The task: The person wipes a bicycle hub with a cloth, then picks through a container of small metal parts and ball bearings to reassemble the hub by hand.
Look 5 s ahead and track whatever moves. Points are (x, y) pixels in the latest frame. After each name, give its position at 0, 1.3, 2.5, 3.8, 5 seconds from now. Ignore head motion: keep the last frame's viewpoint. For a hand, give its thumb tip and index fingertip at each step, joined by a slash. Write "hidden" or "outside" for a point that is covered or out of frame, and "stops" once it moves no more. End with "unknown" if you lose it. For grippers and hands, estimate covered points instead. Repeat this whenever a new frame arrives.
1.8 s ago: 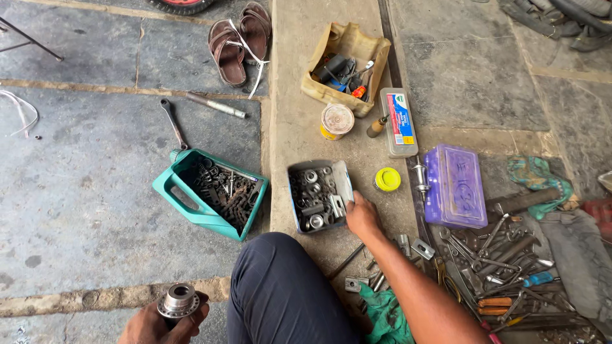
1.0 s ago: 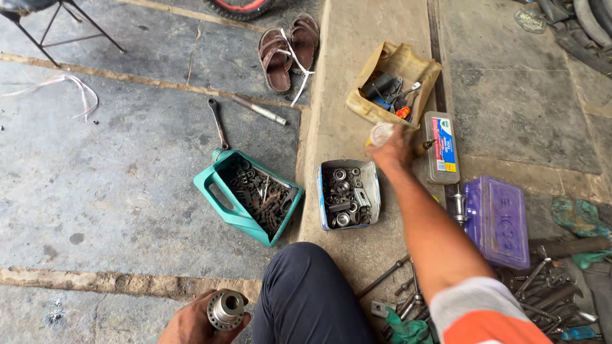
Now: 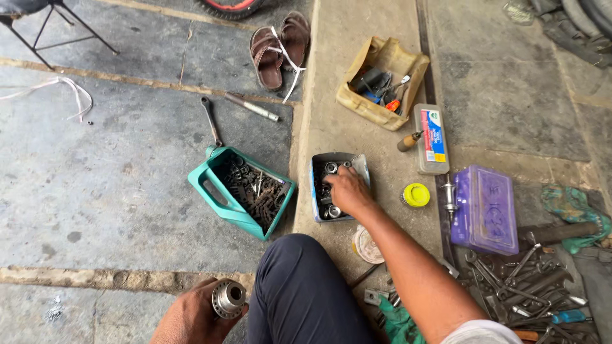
silver bicycle hub: (229, 299) (235, 303) (239, 302) (241, 302) (209, 277)
small steel cone nut: hidden (334, 175) (356, 197) (349, 232) (268, 270)
left hand: (246, 310)/(237, 292) (243, 318)/(242, 291) (246, 317)/(243, 298) (246, 322)/(245, 297) (250, 290)/(249, 272)
right hand: (333, 185)/(326, 181) (338, 178)/(339, 166) (369, 199)/(350, 190) (357, 225)/(354, 226) (269, 282)/(268, 261)

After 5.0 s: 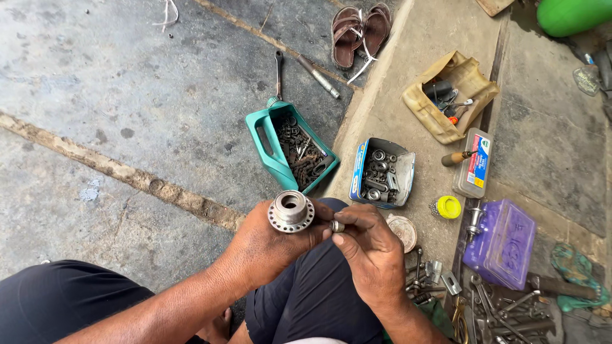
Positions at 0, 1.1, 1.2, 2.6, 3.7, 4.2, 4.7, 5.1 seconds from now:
silver bicycle hub: (291, 212) (295, 204) (290, 199) (268, 214) (366, 239) stops
small steel cone nut: (338, 226) (325, 237) (326, 234) (424, 207) hidden hidden hidden hidden
left hand: (327, 235)/(325, 221) (316, 232)/(318, 232) (316, 225)/(320, 229) (290, 229)/(272, 232) (383, 237)/(376, 214) stops
right hand: (336, 237)/(341, 219) (327, 244)/(332, 233) (326, 242)/(333, 230) (421, 210)/(429, 200) (363, 185)/(360, 171) (361, 181)/(365, 168) (372, 195)/(374, 182) (369, 199)/(370, 181)

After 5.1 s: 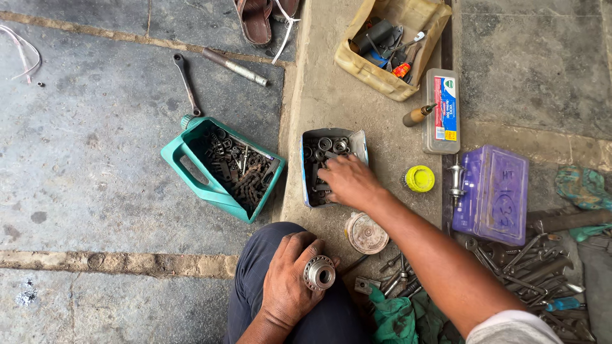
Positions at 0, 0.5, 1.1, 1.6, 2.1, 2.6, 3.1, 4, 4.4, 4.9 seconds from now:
left hand: (335, 265)/(322, 244) (335, 266)/(323, 245) (330, 273)/(322, 245) (334, 268)/(321, 245) (330, 270)/(321, 245) (328, 274)/(320, 245) (323, 277)/(318, 244) (320, 274)/(317, 243) (319, 273)/(315, 244) (315, 278)/(315, 246)
right hand: (330, 197)/(327, 177) (354, 189)/(342, 167) (356, 170)/(356, 166) (355, 177)/(346, 174) (351, 184)/(333, 178) (346, 189)/(340, 180) (344, 193)/(340, 183) (351, 189)/(351, 176) (358, 183)/(353, 174) (341, 178)/(339, 171)

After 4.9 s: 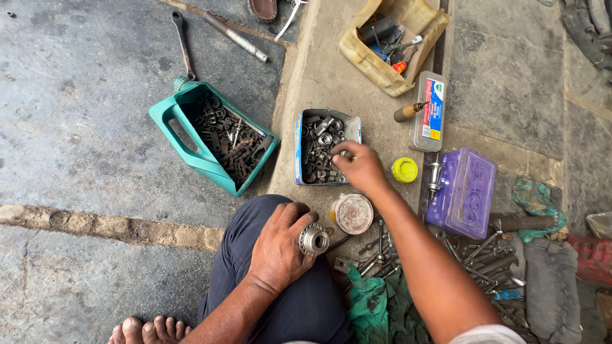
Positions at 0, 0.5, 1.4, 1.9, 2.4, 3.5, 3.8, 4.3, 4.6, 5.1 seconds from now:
small steel cone nut: hidden hidden (338, 157) (337, 156) (335, 159) (342, 170) hidden hidden hidden hidden
right hand: (337, 160)/(335, 154) (327, 168)/(328, 156) (345, 162)/(336, 151) (344, 160)/(336, 149) (338, 166)/(337, 154) (338, 175)/(338, 167) (326, 169)/(325, 160) (316, 171)/(312, 157) (322, 172)/(315, 161) (320, 176)/(315, 163)

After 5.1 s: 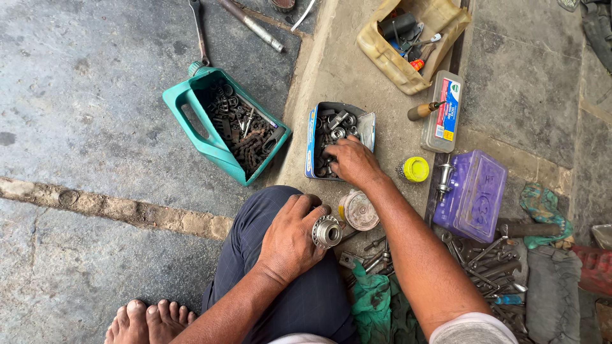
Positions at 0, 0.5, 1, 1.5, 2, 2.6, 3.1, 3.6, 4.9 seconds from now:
small steel cone nut: hidden (341, 154) (351, 148) (364, 156) (375, 164) (376, 162) (375, 170) (378, 172) (384, 159)
right hand: (333, 168)/(329, 154) (341, 163)/(338, 150) (348, 157)/(351, 141) (356, 168)/(373, 148) (375, 174)/(383, 158) (386, 171)/(376, 151) (370, 183)/(380, 161) (368, 183)/(384, 163) (394, 166)/(380, 143)

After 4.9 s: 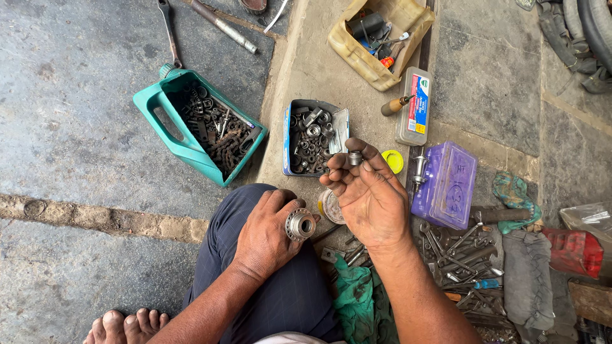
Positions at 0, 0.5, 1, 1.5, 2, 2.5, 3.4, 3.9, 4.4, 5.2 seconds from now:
left hand: (302, 232)/(302, 206) (302, 232)/(304, 206) (304, 232)/(304, 205) (302, 236)/(303, 207) (299, 240)/(303, 209) (301, 241)/(302, 210) (302, 238)/(303, 210) (298, 240)/(301, 210) (295, 244)/(300, 211) (299, 241)/(300, 212)
right hand: (364, 164)/(350, 142) (367, 160)/(358, 151) (332, 140)/(337, 131) (326, 173)/(326, 162) (322, 146)/(318, 136) (330, 160)/(330, 152) (317, 148)/(322, 141) (331, 144)/(339, 137) (338, 146)/(338, 139) (336, 152)/(333, 145)

